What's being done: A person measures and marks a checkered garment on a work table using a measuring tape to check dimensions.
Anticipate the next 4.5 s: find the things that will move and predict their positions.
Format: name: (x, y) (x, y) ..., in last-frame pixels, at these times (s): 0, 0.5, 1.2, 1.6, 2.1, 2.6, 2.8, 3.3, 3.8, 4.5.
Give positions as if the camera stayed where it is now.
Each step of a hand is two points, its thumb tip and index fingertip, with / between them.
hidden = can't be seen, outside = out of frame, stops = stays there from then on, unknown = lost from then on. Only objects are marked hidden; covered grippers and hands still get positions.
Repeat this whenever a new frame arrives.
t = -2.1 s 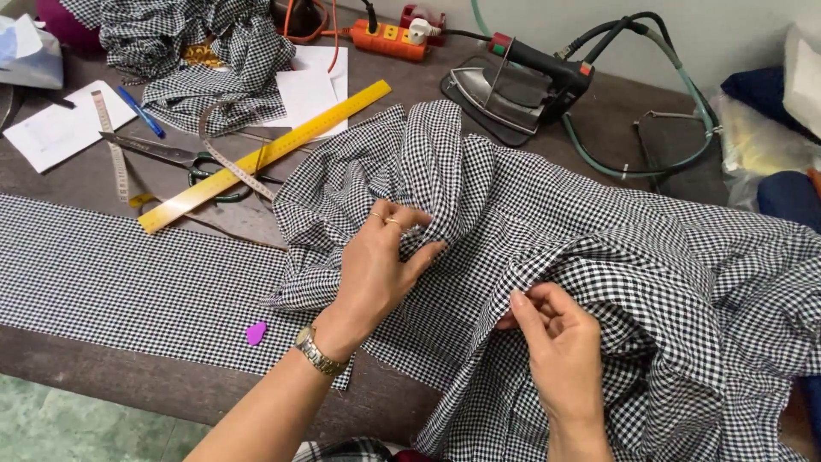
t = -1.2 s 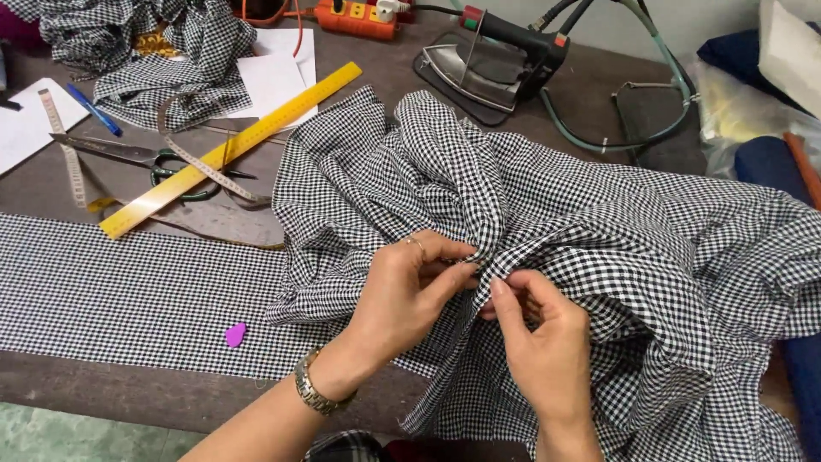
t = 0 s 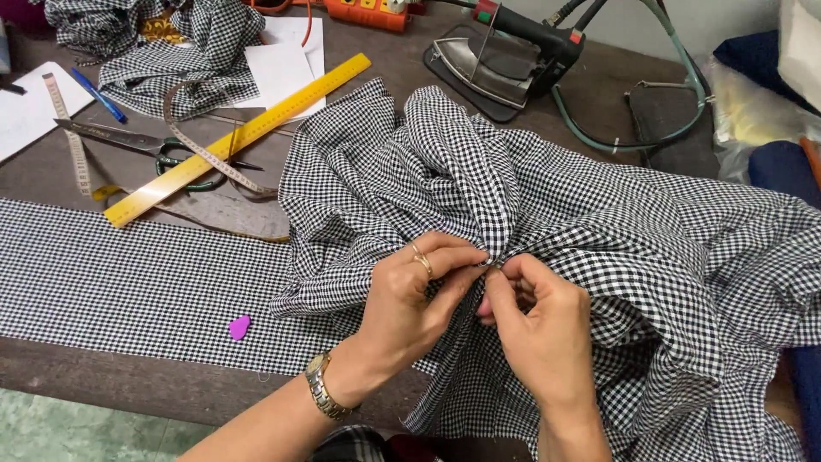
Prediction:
black-and-white checkered garment: (541, 249) (541, 246) (538, 240) (540, 243) (545, 242) (518, 239) (509, 236) (495, 234) (499, 230) (501, 232)
left hand: (478, 271)/(487, 255) (489, 278)/(486, 250) (481, 251)/(477, 233) (478, 255)/(480, 239) (469, 258)/(465, 242) (441, 349)/(437, 330) (418, 355)/(416, 349) (343, 301)/(335, 297) (347, 271)/(349, 280) (332, 304)/(327, 301)
right hand: (491, 276)/(488, 303) (496, 273)/(486, 292) (487, 258)/(492, 257) (486, 259)/(467, 225) (503, 232)/(501, 225) (574, 175)/(571, 165) (583, 172)/(581, 165) (597, 186)/(593, 175) (597, 194)/(590, 186) (605, 193)/(601, 185)

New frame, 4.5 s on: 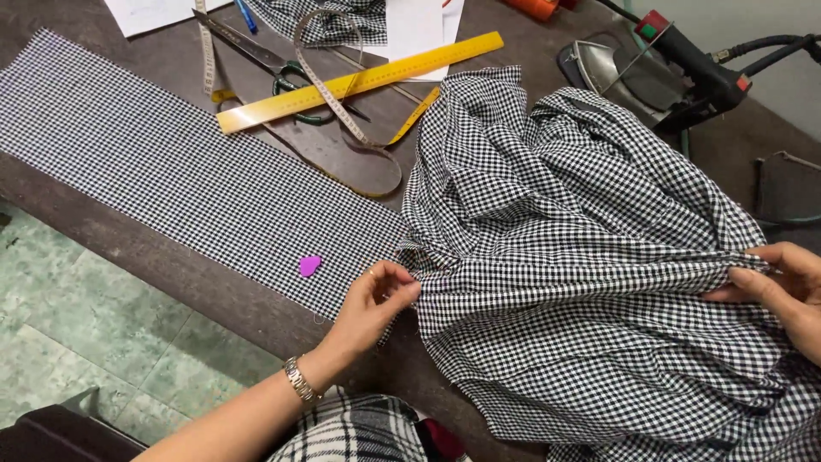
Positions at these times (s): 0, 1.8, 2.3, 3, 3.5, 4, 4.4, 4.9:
black-and-white checkered garment: (613, 276) (613, 295) (615, 298) (618, 301) (620, 303) (615, 299) (633, 316) (663, 331)
left hand: (417, 288)/(411, 283) (459, 303)/(454, 306) (472, 293)/(479, 282) (450, 325)/(455, 305) (449, 306)/(443, 293) (439, 302)/(431, 300) (445, 332)/(434, 323) (481, 405)/(472, 390)

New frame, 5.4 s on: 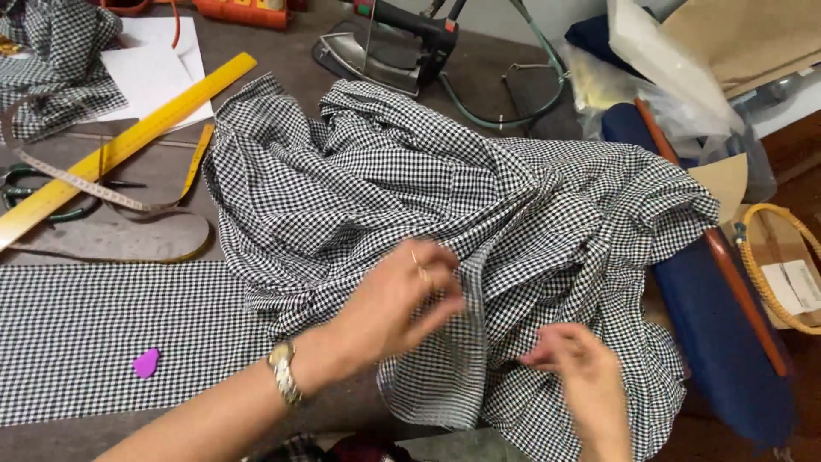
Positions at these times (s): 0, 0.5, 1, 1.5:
black-and-white checkered garment: (462, 244) (467, 243) (411, 217) (412, 214)
left hand: (464, 303)/(456, 291) (471, 215)/(510, 196) (145, 23)/outside (111, 112)/(70, 63)
right hand: (544, 332)/(534, 335) (511, 242)/(519, 212) (687, 206)/(689, 183) (679, 191)/(684, 179)

